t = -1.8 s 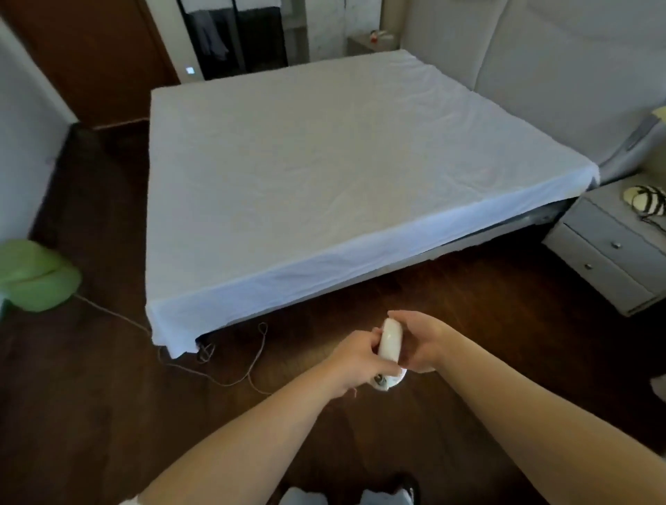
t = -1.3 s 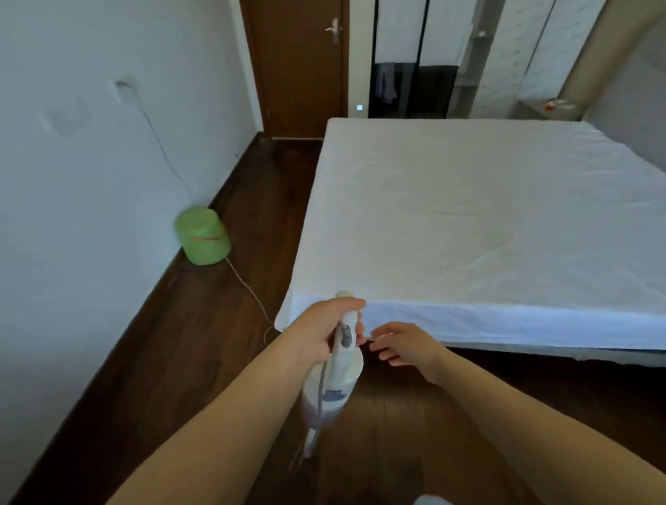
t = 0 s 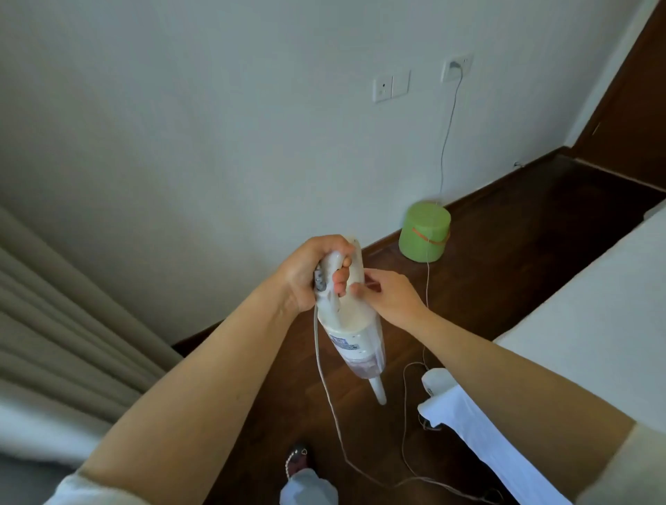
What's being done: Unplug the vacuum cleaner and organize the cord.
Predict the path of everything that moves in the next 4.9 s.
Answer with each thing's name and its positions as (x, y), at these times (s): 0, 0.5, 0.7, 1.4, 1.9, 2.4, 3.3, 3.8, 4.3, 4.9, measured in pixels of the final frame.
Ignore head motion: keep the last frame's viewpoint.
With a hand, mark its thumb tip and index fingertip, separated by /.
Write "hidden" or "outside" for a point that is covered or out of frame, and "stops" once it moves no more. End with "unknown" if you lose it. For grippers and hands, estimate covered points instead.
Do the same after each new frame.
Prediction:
white handheld vacuum cleaner: (352, 328) (262, 228) (226, 205) (272, 198) (344, 150) (344, 137) (391, 123) (405, 108) (408, 119) (424, 100)
gray power cord with plug: (349, 458) (308, 330) (317, 307) (296, 179) (356, 158) (364, 142) (396, 115) (399, 118) (424, 97) (429, 91)
left hand: (351, 252)/(344, 265) (264, 171)/(256, 174) (222, 148)/(211, 151) (295, 159)/(298, 156) (346, 113)/(342, 109) (353, 110)/(349, 105) (399, 93)/(400, 93) (397, 82)/(400, 74) (426, 91)/(425, 93) (427, 75)/(428, 71)
right hand: (348, 283)/(352, 288) (262, 298)/(260, 293) (294, 297)/(294, 303) (282, 117)/(277, 112) (357, 186)/(357, 179) (406, 143)/(410, 136) (409, 118)/(404, 116) (446, 151)/(452, 144) (430, 55)/(429, 55) (435, 105)/(431, 105)

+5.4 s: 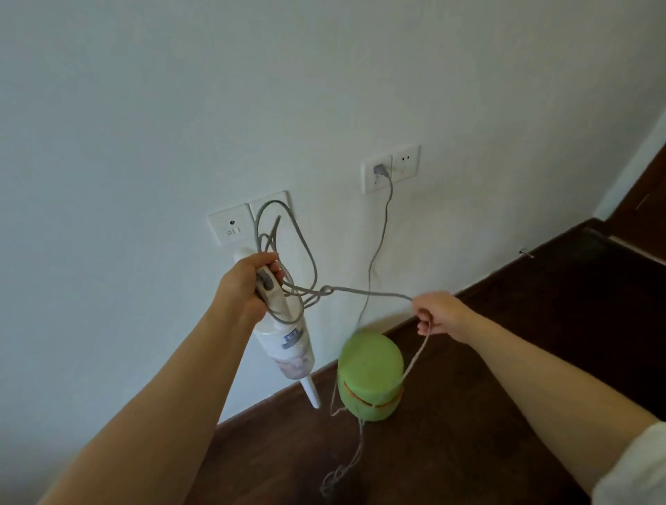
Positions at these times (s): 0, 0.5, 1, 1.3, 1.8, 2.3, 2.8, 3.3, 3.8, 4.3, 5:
white handheld vacuum cleaner: (284, 333) (323, 298) (354, 255) (377, 246) (393, 271) (418, 304) (459, 311) (586, 240) (656, 188) (662, 140) outside
gray power cord with plug: (307, 289) (353, 246) (364, 228) (365, 236) (380, 253) (404, 265) (430, 280) (562, 208) (631, 175) outside outside
left hand: (277, 259)/(274, 262) (349, 224)/(349, 225) (353, 200)/(353, 203) (361, 199)/(363, 202) (364, 221)/(367, 222) (393, 250)/(398, 243) (420, 226)/(431, 227) (547, 152)/(566, 148) (636, 169)/(660, 159) (651, 144)/(658, 136) outside
right hand: (414, 314)/(420, 315) (316, 170)/(315, 173) (394, 169)/(392, 177) (381, 163)/(379, 169) (372, 189)/(378, 185) (359, 217)/(353, 233) (444, 323)/(409, 301) (578, 260)/(594, 259) (640, 142)/(641, 149) (651, 102)/(635, 109) outside

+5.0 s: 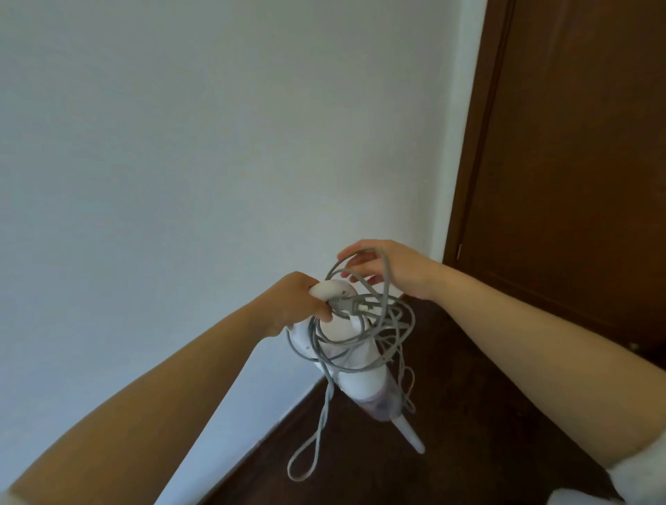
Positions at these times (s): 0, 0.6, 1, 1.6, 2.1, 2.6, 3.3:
white handheld vacuum cleaner: (354, 359) (427, 278) (444, 233) (470, 200) (461, 188) (455, 174) (451, 160)
gray power cord with plug: (364, 323) (425, 249) (443, 208) (485, 173) (470, 169) (463, 156) (457, 143)
left hand: (329, 319)/(331, 311) (414, 245)/(418, 239) (433, 208)/(435, 203) (471, 182)/(463, 182) (462, 174)/(457, 174) (458, 159)/(453, 161) (451, 144)/(443, 142)
right hand: (347, 270)/(336, 265) (418, 247)/(419, 254) (439, 209)/(446, 214) (484, 144)/(491, 150) (465, 143)/(465, 141) (458, 133)/(459, 134) (450, 117)/(451, 119)

